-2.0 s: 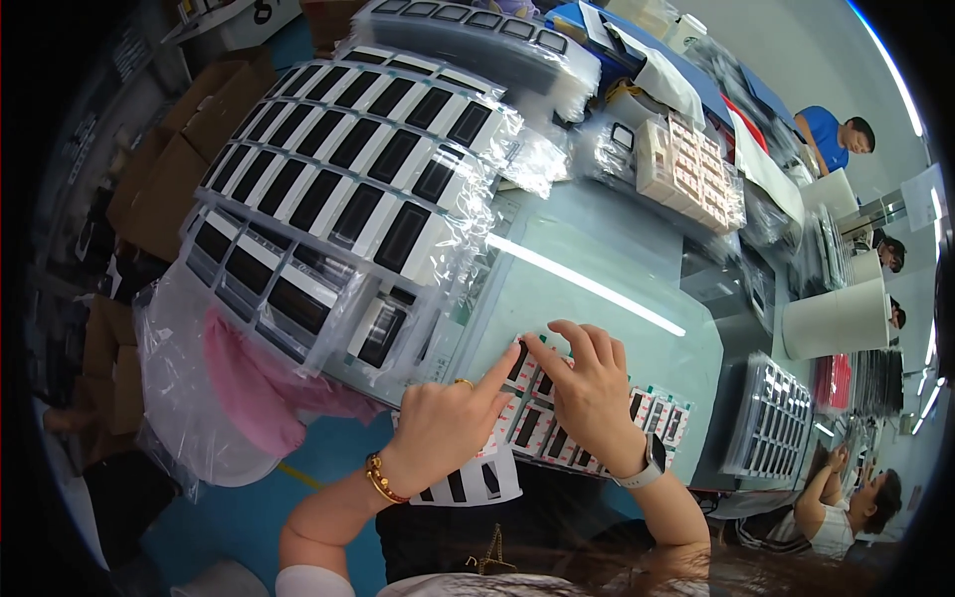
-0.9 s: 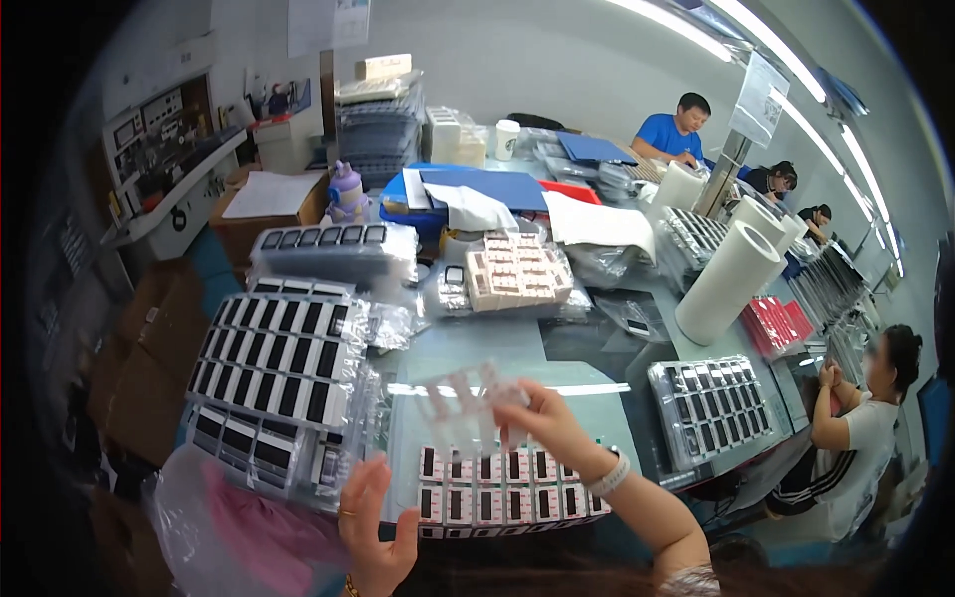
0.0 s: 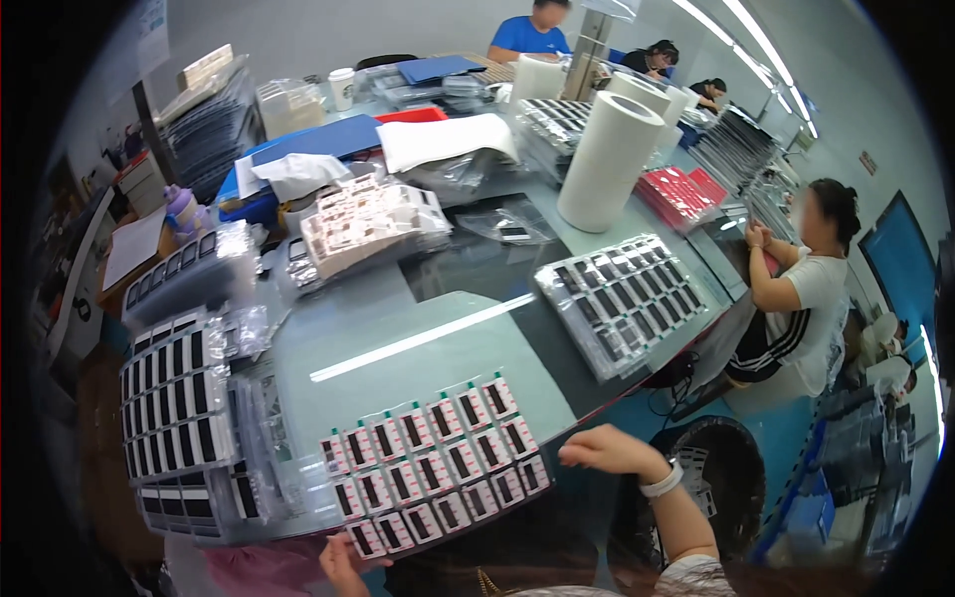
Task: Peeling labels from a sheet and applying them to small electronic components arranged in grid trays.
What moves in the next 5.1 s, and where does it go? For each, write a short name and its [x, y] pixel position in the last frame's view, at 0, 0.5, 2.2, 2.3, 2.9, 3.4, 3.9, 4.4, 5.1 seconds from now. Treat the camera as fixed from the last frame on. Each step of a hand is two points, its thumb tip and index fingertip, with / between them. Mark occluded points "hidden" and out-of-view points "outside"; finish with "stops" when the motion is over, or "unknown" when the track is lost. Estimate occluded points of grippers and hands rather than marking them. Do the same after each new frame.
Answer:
sheet of pink-labelled components: [434, 470] [444, 472] [620, 295] [621, 294] [622, 297] [613, 296] [626, 300] [628, 292] [628, 292]
translucent white paper sheet: [445, 140] [445, 140] [445, 140] [445, 140] [445, 140] [445, 140] [445, 140] [447, 137] [563, 136]
left hand: [323, 535]/[352, 533] [341, 515]/[331, 520] [579, 317]/[575, 333] [584, 313]/[583, 330] [578, 326]/[576, 342] [569, 326]/[567, 343] [472, 328]/[469, 343] [434, 329]/[430, 337] [431, 329]/[428, 337]
right hand: [559, 449]/[561, 459] [541, 453]/[541, 463] [688, 279]/[688, 285] [689, 279]/[688, 285] [691, 281]/[692, 287] [682, 282]/[685, 288] [671, 255]/[671, 252] [460, 174]/[454, 160] [627, 114]/[624, 124]

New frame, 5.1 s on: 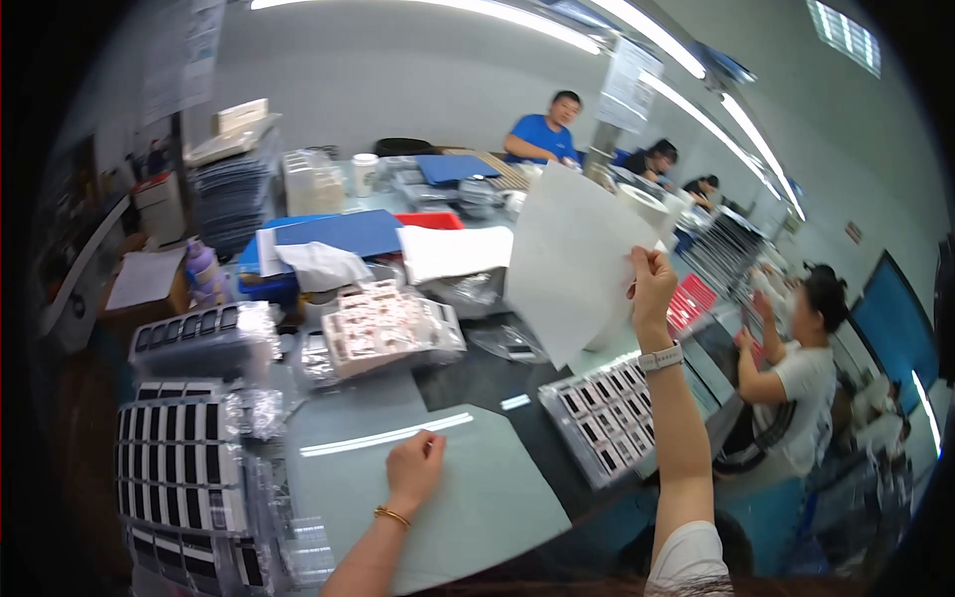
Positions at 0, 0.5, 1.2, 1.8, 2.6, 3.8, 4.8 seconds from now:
translucent white paper sheet: [575, 261] [643, 382] [626, 412] stops
sheet of black and white components: [176, 463] [176, 463] [176, 463] [176, 463] [176, 463] [176, 463] [196, 445]
left hand: [442, 437]/[438, 443] [559, 477]/[564, 442] [593, 505]/[608, 469] [593, 509]/[613, 476] [593, 506]/[613, 476] [587, 508]/[595, 467] [185, 509]/[183, 506]
right hand: [637, 248]/[633, 257] [701, 398]/[696, 406] [694, 415]/[689, 422] [690, 410]/[692, 418] [691, 410]/[693, 411] [640, 390]/[646, 367] [489, 524]/[482, 522]

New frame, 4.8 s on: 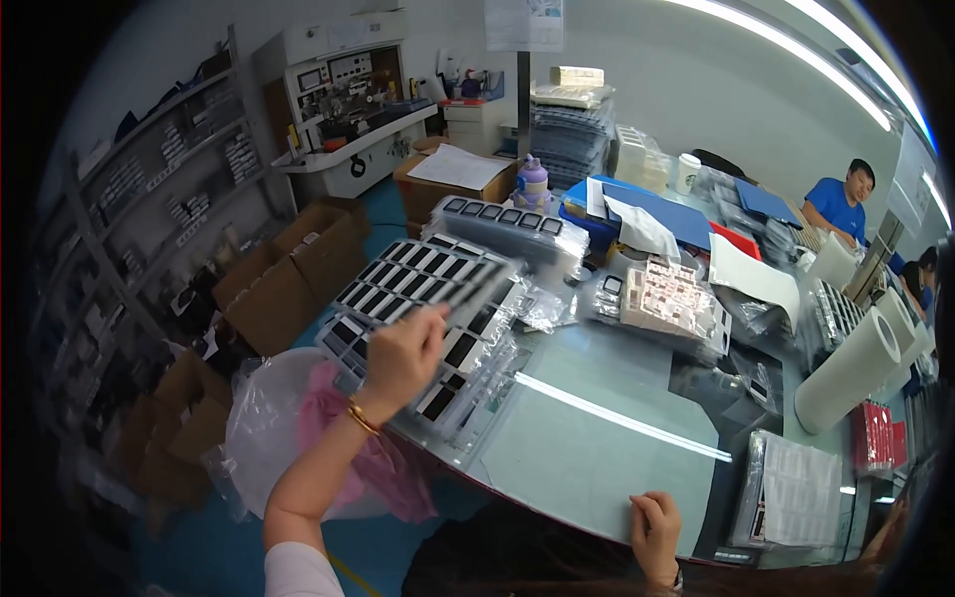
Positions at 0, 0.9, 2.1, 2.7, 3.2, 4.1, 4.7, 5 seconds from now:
sheet of black and white components: [466, 296] [632, 479] [623, 465] [624, 465] [625, 466] [621, 458] stops
clear protective film: hidden hidden [621, 457] [619, 448] [617, 448] [601, 424] [599, 434] [600, 436]
left hand: [431, 323]/[432, 320] [578, 390]/[586, 392] [572, 384]/[572, 385] [570, 372]/[573, 384] [572, 369]/[575, 380] [558, 395]/[571, 375] stops
right hand: [638, 507]/[636, 501] [650, 516]/[645, 493] [670, 435]/[685, 424] [583, 381]/[581, 375] [582, 378]/[582, 371] [593, 428]/[590, 422] [607, 461]/[607, 458] [614, 464]/[607, 456]

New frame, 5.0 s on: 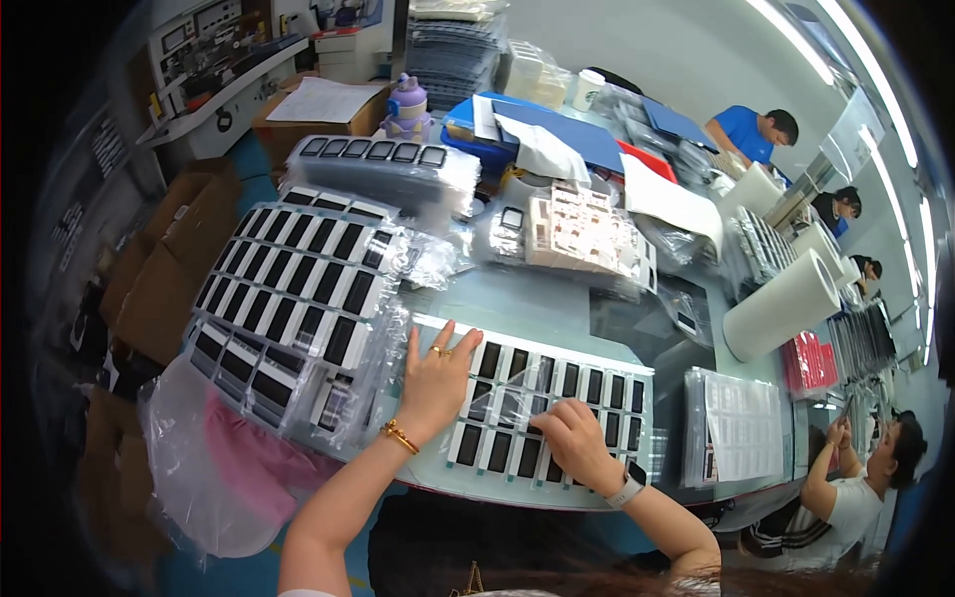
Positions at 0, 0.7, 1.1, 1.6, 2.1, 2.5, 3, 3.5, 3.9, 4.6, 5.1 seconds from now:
clear protective film: [525, 398] [517, 380] [532, 384] [538, 373] [541, 369] [541, 368] [542, 369] [537, 369] stops
left hand: [465, 362]/[477, 332] [567, 438]/[568, 400] [570, 442]/[573, 406] [572, 437]/[576, 414] [578, 442]/[579, 411] [582, 444]/[585, 412] [574, 437]/[580, 408] [573, 441]/[575, 413] [565, 419]/[582, 398] [574, 448]/[579, 410] [580, 450]/[582, 411]
right hand: [547, 427]/[539, 421] [537, 373]/[541, 370] [556, 390]/[558, 369] [547, 370]/[553, 368] [547, 375]/[553, 367] [549, 374]/[553, 365] [550, 372]/[553, 364] [550, 369]/[552, 366] [551, 369]/[553, 366] [556, 382]/[561, 368] unknown

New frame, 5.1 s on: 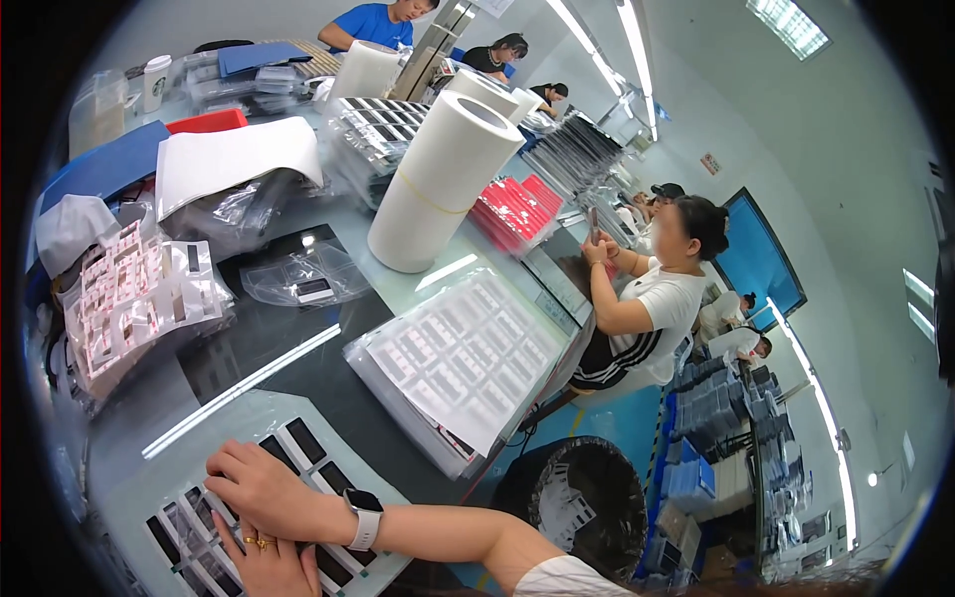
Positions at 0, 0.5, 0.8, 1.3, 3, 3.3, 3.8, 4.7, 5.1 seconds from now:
clear protective film: [204, 514] [204, 514] [204, 512] [199, 511] [210, 510] [211, 502] [220, 489] [225, 488] [230, 484]
left hand: [313, 545]/[274, 508] [313, 546]/[273, 507] [312, 547]/[274, 507] [310, 550]/[274, 502] [316, 533]/[283, 487] [316, 523]/[284, 480] [348, 498]/[322, 460] [354, 500]/[324, 456] [355, 499]/[325, 454]

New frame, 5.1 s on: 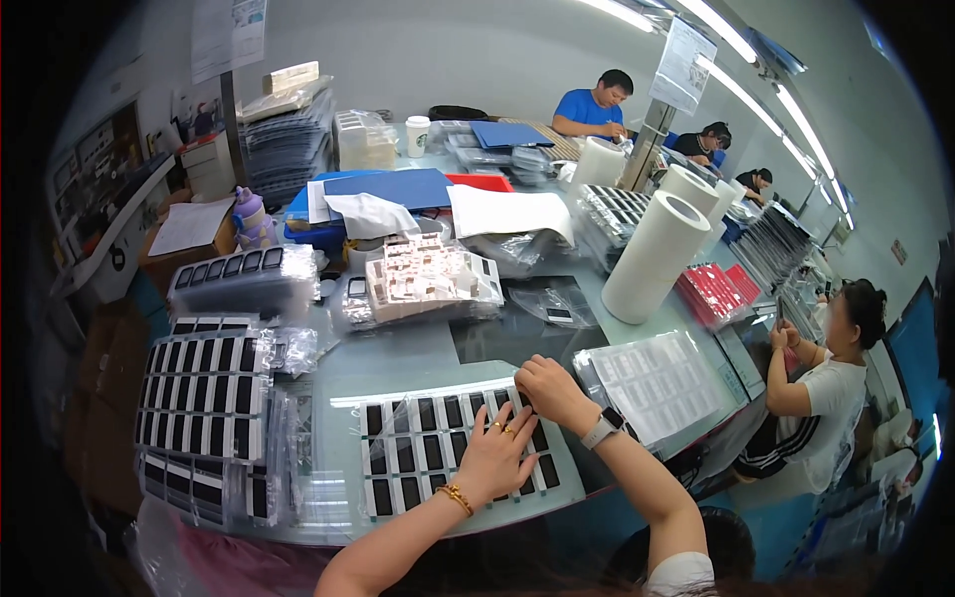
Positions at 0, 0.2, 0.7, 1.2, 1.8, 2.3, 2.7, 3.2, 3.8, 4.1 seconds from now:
clear protective film: [442, 416] [441, 416] [446, 419] [449, 417] [449, 421] [419, 421] [422, 428] [419, 429] [421, 439] [423, 441]
left hand: [535, 456]/[531, 417] [534, 455]/[529, 416] [532, 455]/[527, 417] [531, 452]/[525, 417] [527, 450]/[520, 420] [357, 399]/[363, 386] [354, 424]/[353, 393] [355, 426]/[354, 395] stops
right hand: [523, 391]/[522, 387] [523, 396]/[522, 391] [527, 417]/[531, 415] [529, 406]/[531, 394] [524, 424]/[520, 415] [468, 443]/[453, 417] [390, 443]/[373, 421] [382, 447]/[373, 440] [412, 472]/[395, 461] [422, 476]/[401, 464]

